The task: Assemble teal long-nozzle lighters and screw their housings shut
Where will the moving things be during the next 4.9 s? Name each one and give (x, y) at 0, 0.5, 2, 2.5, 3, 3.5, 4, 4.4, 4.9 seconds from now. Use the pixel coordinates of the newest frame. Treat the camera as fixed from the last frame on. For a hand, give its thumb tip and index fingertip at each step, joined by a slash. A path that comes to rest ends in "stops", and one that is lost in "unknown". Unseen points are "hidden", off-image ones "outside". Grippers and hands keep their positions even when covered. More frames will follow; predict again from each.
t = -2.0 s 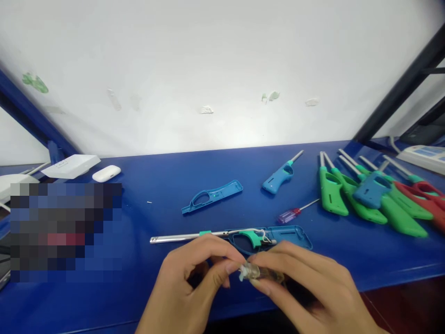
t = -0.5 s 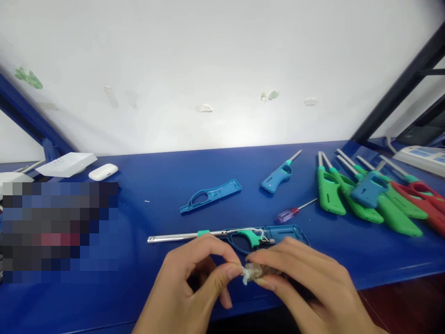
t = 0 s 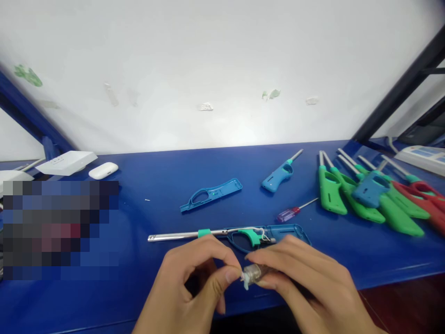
clear lighter fuel tank with white valve lever: (261, 273) (260, 273) (257, 270) (260, 263) stops
left hand: (243, 257)/(241, 282) (239, 262)/(239, 291) (231, 257)/(239, 276) (238, 265)/(246, 272) (233, 259)/(244, 269) (233, 272)/(250, 272) (233, 259)/(246, 267) (233, 266)/(252, 265) (233, 263)/(244, 263)
right hand: (266, 271)/(252, 267) (262, 267)/(252, 270) (263, 269)/(250, 266) (269, 262)/(255, 260) (268, 264)/(253, 264) (268, 262)/(253, 260) (267, 267)/(253, 262) (266, 264)/(252, 258) (267, 264)/(253, 258)

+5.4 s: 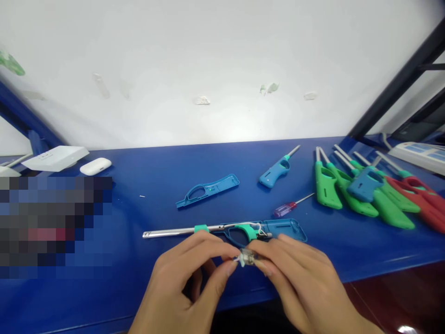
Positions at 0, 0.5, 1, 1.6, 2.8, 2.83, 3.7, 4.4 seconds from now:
left hand: (231, 259)/(242, 261) (229, 256)/(242, 260) (231, 256)/(237, 271) (231, 255)/(232, 276) (234, 255)/(237, 274) (233, 254)/(236, 273) (229, 252)/(234, 268) (230, 259)/(237, 272)

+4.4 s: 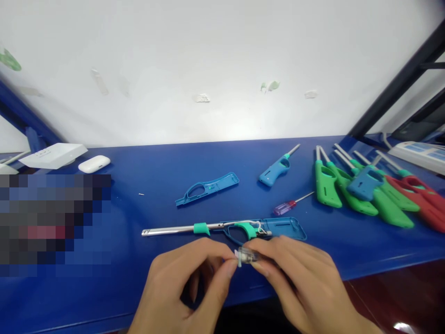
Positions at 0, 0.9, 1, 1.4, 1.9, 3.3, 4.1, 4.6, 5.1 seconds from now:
left hand: (229, 258)/(237, 272) (231, 257)/(240, 261) (231, 257)/(238, 262) (231, 256)/(237, 268) (234, 260)/(240, 270) (234, 257)/(237, 274) (228, 256)/(233, 274) (231, 253)/(232, 275) (234, 256)/(235, 273)

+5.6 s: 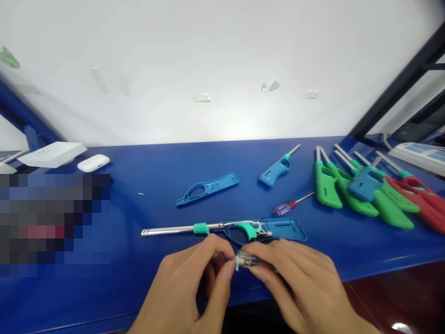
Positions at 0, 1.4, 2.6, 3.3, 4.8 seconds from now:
clear lighter fuel tank with white valve lever: (255, 261) (256, 258) (294, 229) (297, 229) (284, 244)
open teal lighter body with long metal nozzle: (227, 225) (227, 225) (235, 227) (233, 228) (225, 253)
left hand: (233, 259)/(236, 275) (227, 254)/(238, 262) (247, 221)/(256, 235) (245, 227)/(259, 235) (248, 235)/(260, 243)
right hand: (255, 265)/(247, 254) (261, 263)/(248, 252) (290, 210)/(313, 246) (290, 209)/(313, 244) (277, 225)/(295, 262)

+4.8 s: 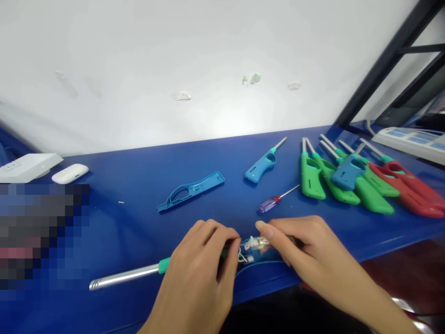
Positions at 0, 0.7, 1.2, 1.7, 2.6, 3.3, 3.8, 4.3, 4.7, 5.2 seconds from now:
clear lighter fuel tank with white valve lever: (266, 244) (273, 239) (273, 242) (272, 241) (271, 236) (269, 240) (269, 241) (268, 241) (267, 242) (265, 244)
right hand: (258, 225)/(279, 261) (254, 231)/(258, 245) (252, 239)/(257, 244) (252, 242)/(257, 246) (254, 240)/(254, 241) (256, 248)/(257, 248) (255, 248)/(257, 248) (256, 246)/(255, 247) (257, 245)/(254, 247) (259, 246)/(251, 246)

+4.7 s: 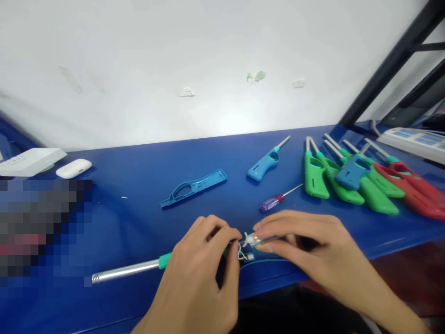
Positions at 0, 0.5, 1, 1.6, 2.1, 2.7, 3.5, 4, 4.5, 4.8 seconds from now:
clear lighter fuel tank with white valve lever: (269, 239) (267, 241) (266, 241) (264, 241) (262, 243) (259, 239) (257, 241) (255, 241) (257, 237) (255, 241)
left hand: (232, 239)/(243, 249) (232, 239)/(243, 249) (231, 238)/(242, 247) (227, 236)/(238, 250) (227, 234)/(237, 248) (221, 236)/(241, 245) (224, 234)/(237, 248) (223, 235)/(237, 250) (215, 242)/(236, 234) (222, 238)/(237, 249)

